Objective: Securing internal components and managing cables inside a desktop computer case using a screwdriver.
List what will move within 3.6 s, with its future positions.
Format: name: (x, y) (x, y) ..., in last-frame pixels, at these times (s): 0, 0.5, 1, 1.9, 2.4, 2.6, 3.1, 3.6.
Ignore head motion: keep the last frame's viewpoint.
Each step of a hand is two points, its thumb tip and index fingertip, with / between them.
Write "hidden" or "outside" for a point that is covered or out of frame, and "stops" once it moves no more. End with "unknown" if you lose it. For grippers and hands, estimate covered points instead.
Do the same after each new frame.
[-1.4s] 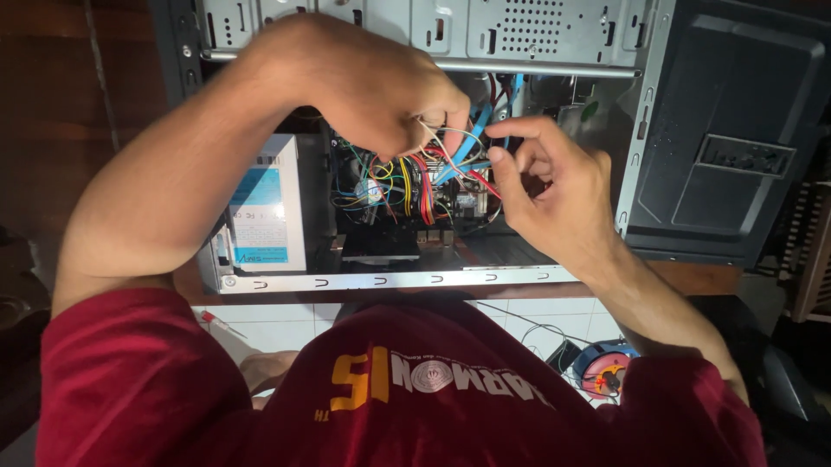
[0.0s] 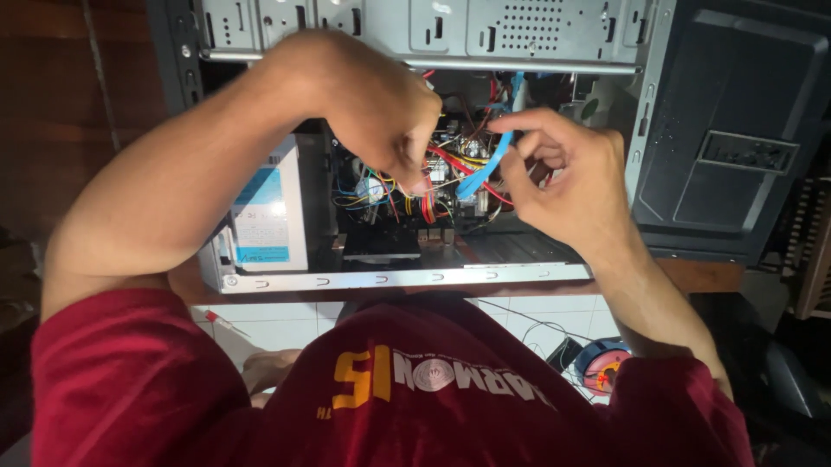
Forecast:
thin white and orange wire bunch: (423, 166) (406, 153) (417, 145) (423, 162) (431, 167) (427, 168) (411, 165) (416, 149)
blue SATA cable: (490, 166) (518, 100) stops
left hand: (419, 192)/(375, 178) (387, 157)/(401, 173) (405, 167)/(382, 141) (409, 178)/(407, 151) (404, 149)/(396, 194) (396, 155)/(387, 195) (382, 172)/(358, 161) (364, 121)/(364, 144)
right hand: (509, 151)/(492, 128) (489, 178)/(478, 172) (453, 197)/(460, 173) (436, 176)/(436, 176) (430, 173)/(447, 180) (436, 177)/(439, 175) (437, 176)/(428, 170) (440, 181)/(439, 184)

